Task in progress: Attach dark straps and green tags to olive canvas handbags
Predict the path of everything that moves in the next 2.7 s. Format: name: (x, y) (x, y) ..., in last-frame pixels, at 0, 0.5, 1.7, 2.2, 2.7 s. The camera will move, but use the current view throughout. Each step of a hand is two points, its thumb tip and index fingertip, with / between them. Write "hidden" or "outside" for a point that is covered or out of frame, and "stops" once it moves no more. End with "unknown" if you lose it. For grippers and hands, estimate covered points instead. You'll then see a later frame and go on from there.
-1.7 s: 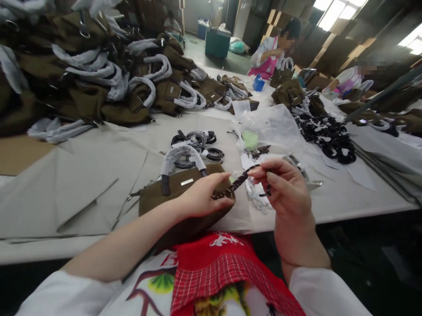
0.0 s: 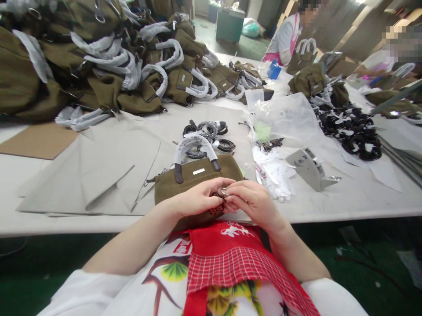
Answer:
olive canvas handbag: (193, 186) (193, 186) (203, 193) (202, 193) (199, 198)
leopard charm keyring with braided cord: (221, 197) (238, 193) (231, 155) hidden hidden
left hand: (227, 204)/(239, 186) (234, 192)/(233, 192) (218, 160)/(211, 161) (216, 152)/(213, 152) (217, 154)/(214, 156)
right hand: (229, 197)/(224, 197) (242, 182)/(238, 194) (233, 147)/(228, 155) (221, 158)/(220, 165) (214, 165)/(215, 168)

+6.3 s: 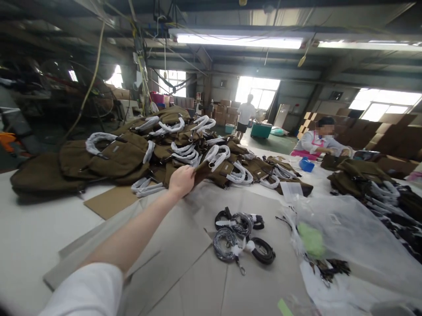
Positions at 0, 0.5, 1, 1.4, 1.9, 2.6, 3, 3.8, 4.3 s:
olive canvas handbag: (201, 171) outside outside outside outside outside outside outside outside
left hand: (195, 173)/(195, 175) (216, 300)/(223, 281) outside (249, 314)/outside outside outside/(269, 312) outside/(264, 306) outside/(252, 308) (222, 311)/(225, 299)

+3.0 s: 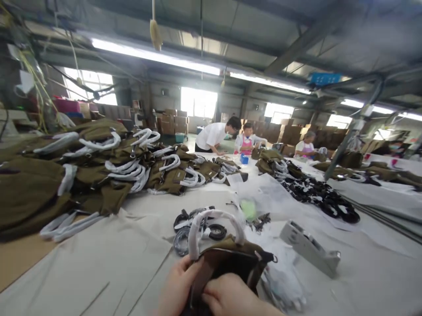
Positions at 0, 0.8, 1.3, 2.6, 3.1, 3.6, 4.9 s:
olive canvas handbag: (228, 268) (214, 287) (211, 293) hidden (187, 297) (184, 285) (210, 261)
small green tag: (231, 258) (231, 258) (231, 258) (231, 258) (223, 269) (206, 291) hidden
left hand: (208, 261)/(210, 260) (198, 276)/(202, 266) (178, 281)/(181, 274) unknown
right hand: (204, 303)/(201, 311) (215, 289)/(207, 285) outside (256, 244)/(255, 246) (233, 256)/(234, 259) (222, 280)/(212, 280) (214, 274)/(212, 276)

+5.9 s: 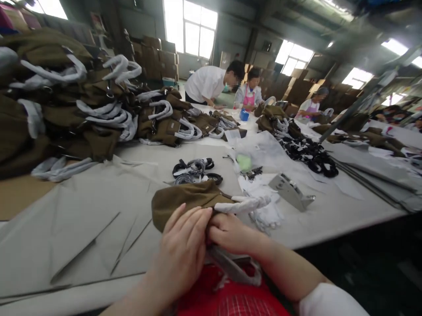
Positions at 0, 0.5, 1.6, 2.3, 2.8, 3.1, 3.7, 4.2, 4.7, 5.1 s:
olive canvas handbag: (191, 211) (199, 206) (180, 232) (188, 231) (187, 233) (182, 236) (182, 242) (181, 243) (182, 242) (181, 239)
thin white string fastener: hidden hidden hidden hidden (217, 187) (238, 177) (212, 202) (209, 214) (206, 212) (201, 201)
left hand: (203, 234)/(218, 215) (188, 212)/(197, 213) (217, 218)/(222, 224) (213, 208)/(213, 212) (213, 210)/(215, 214) (210, 212)/(213, 214) (206, 210)/(210, 213) (203, 208)/(207, 214) (202, 210)/(206, 215) (195, 200)/(195, 207)

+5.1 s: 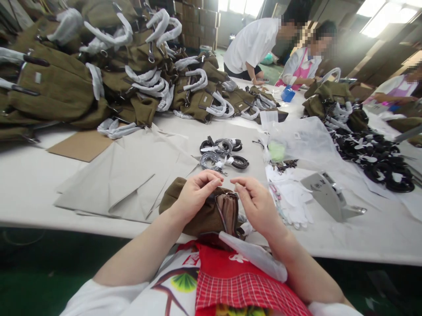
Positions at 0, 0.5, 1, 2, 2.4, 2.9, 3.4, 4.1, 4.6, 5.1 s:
olive canvas handbag: (203, 212) (199, 221) (215, 216) (212, 219) (207, 222) (210, 222) (213, 207) (206, 220) (199, 220) (205, 221)
coiled dark strap: (212, 162) (212, 162) (215, 159) (216, 175) (211, 173) (220, 182) (232, 178) (233, 182) (229, 180) (226, 188)
thin white string fastener: (227, 182) (216, 214) (230, 198) (226, 208) (224, 212) (220, 197) hidden hidden (221, 193) (218, 209)
left hand: (221, 180)/(220, 187) (215, 168)/(219, 169) (224, 164)/(221, 160) (213, 179)/(231, 171) (210, 177)/(226, 168) (215, 187)/(234, 174) (229, 179)/(228, 181) (233, 182)/(225, 188) (228, 177)/(220, 189) (220, 168)/(217, 186)
right hand: (235, 188)/(228, 187) (221, 205)/(217, 215) (236, 191)/(232, 197) (226, 195)/(227, 201) (225, 197)/(226, 204) (223, 192)/(221, 199) (227, 187)/(222, 193) (224, 190)/(223, 196) (219, 193)/(220, 200) (234, 199)/(232, 192)

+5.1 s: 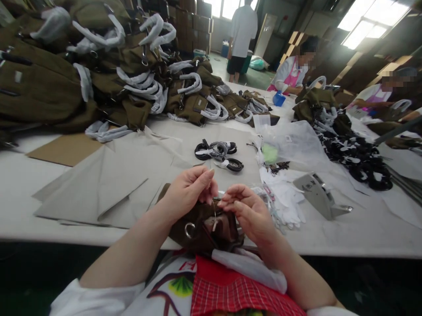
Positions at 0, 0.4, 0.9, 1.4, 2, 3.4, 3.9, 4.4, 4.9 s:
olive canvas handbag: (204, 228) (204, 228) (196, 226) (204, 230) (204, 230) (193, 200) (195, 217) (205, 237) (199, 226)
coiled dark strap: (222, 193) (219, 201) (219, 201) hidden hidden hidden hidden hidden hidden
thin white string fastener: (215, 213) (215, 219) (210, 225) (224, 201) (226, 198) hidden hidden hidden hidden
left hand: (217, 172)/(213, 191) (220, 178)/(210, 196) (221, 185)/(211, 199) (223, 197)/(222, 202) (221, 195)/(222, 201) (167, 164)/(162, 168) (175, 204)/(183, 183) (209, 207)/(211, 189) (193, 217)/(196, 210)
right hand: (231, 203)/(229, 196) (222, 230)/(219, 220) (218, 226)/(213, 228) (234, 192)/(230, 200) (230, 192)/(228, 201) (250, 220)/(246, 201) (239, 208)/(234, 192) (227, 249)/(212, 258) (204, 243)/(193, 219)

